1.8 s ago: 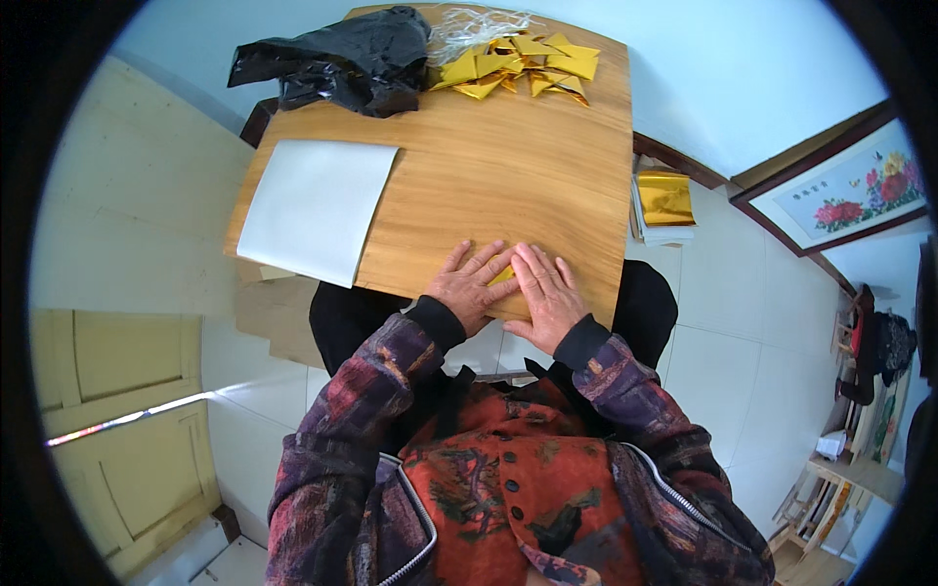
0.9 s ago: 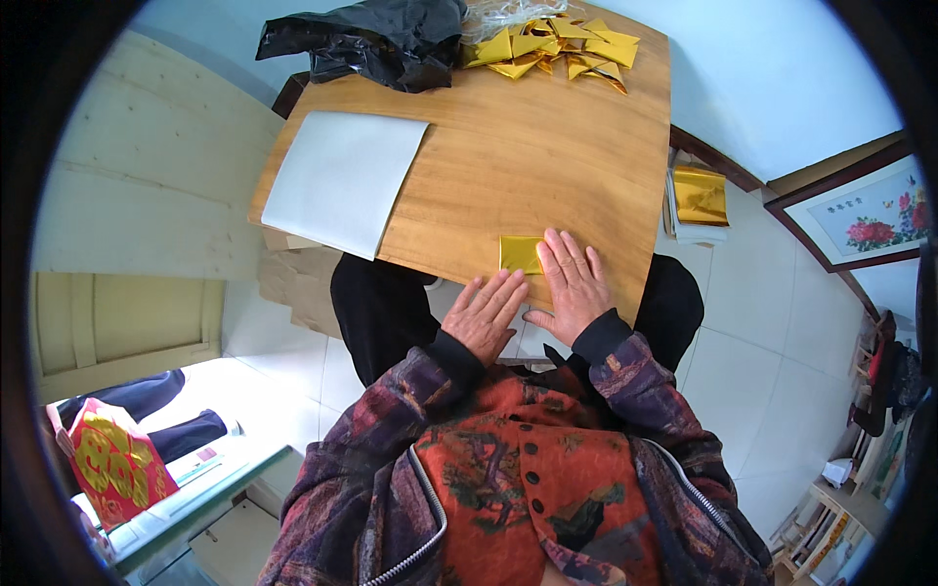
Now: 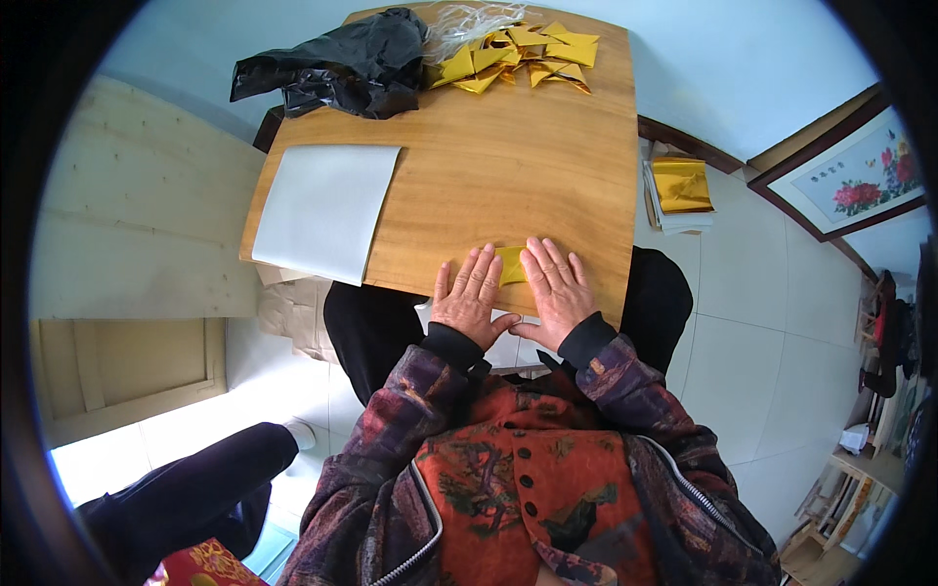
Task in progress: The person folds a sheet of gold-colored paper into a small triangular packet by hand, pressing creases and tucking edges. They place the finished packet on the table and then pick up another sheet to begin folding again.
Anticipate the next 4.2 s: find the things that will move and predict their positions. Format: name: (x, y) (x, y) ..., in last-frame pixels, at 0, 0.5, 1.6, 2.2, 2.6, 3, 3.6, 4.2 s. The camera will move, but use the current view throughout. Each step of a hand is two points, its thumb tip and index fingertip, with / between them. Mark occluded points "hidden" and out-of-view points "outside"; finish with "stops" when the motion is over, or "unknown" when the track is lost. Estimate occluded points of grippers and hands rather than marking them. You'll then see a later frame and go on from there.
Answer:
folded gold paper packet: (513, 265) (514, 262) (519, 265) (515, 285) (535, 322) (530, 325) (527, 308) (570, 86)
left hand: (514, 318)/(496, 257) (506, 315)/(512, 261) (482, 317)/(498, 266) (495, 295)/(497, 284) (507, 311)/(521, 304) (492, 302)/(495, 314) (506, 307)/(510, 306) (470, 276)/(468, 272)
right hand: (514, 327)/(526, 251) (524, 328)/(519, 258) (541, 338)/(546, 278) (575, 317)/(581, 279) (560, 319)/(553, 312) (555, 321)/(550, 317) (548, 323)/(543, 315) (575, 97)/(574, 103)

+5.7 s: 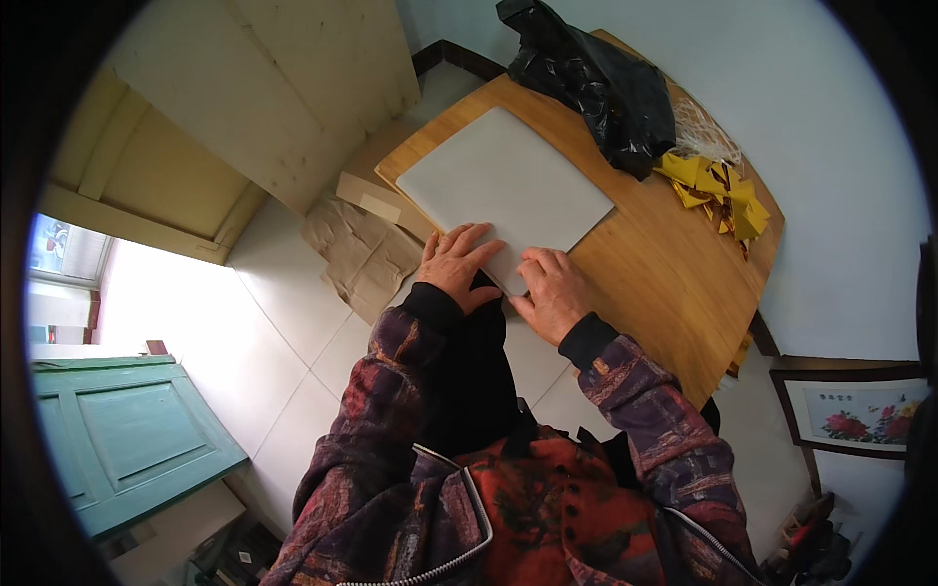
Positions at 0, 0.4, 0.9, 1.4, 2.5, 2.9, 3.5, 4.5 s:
gold foil sheet with white back: (503, 192) (503, 192) (503, 192) (506, 188) (507, 186) (530, 202) (641, 337) (643, 353)
left hand: (491, 294)/(499, 243) (491, 285)/(503, 246) (494, 282)/(504, 251) (491, 278)/(499, 251) (485, 264)/(489, 247) (498, 276)/(518, 263) (571, 354)/(592, 352) (566, 337)/(567, 335)
right hand: (518, 299)/(524, 272) (517, 296)/(525, 270) (517, 299)/(529, 277) (517, 288)/(529, 277) (519, 255)/(531, 263) (555, 294)/(559, 295) (653, 431)/(656, 429) (677, 421)/(672, 427)

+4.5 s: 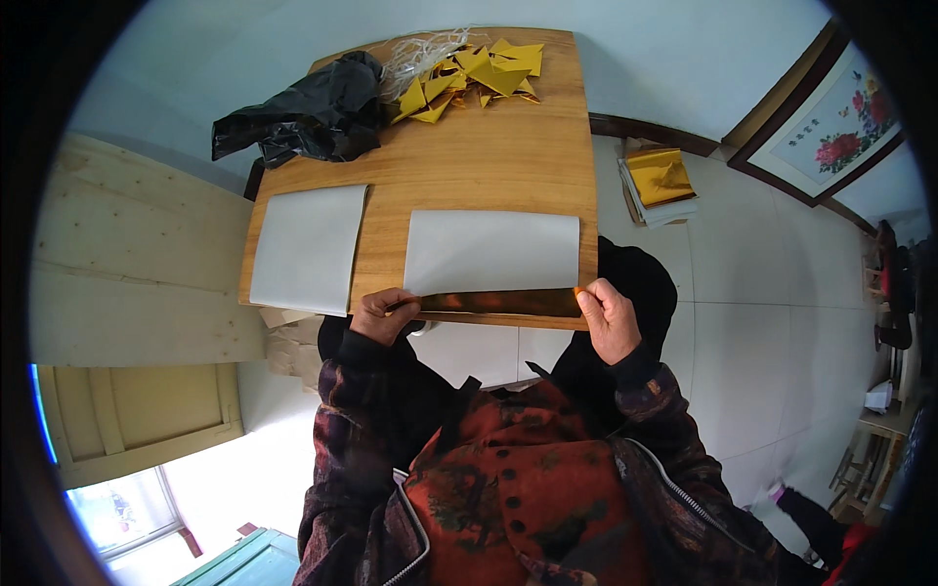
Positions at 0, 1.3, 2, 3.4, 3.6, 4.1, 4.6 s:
left hand: (417, 306)/(419, 304) (413, 277)/(415, 279) (409, 261)/(407, 268) (400, 275)/(393, 283) stops
right hand: (580, 294)/(585, 302) (577, 283)/(584, 288) (576, 263)/(577, 249) stops

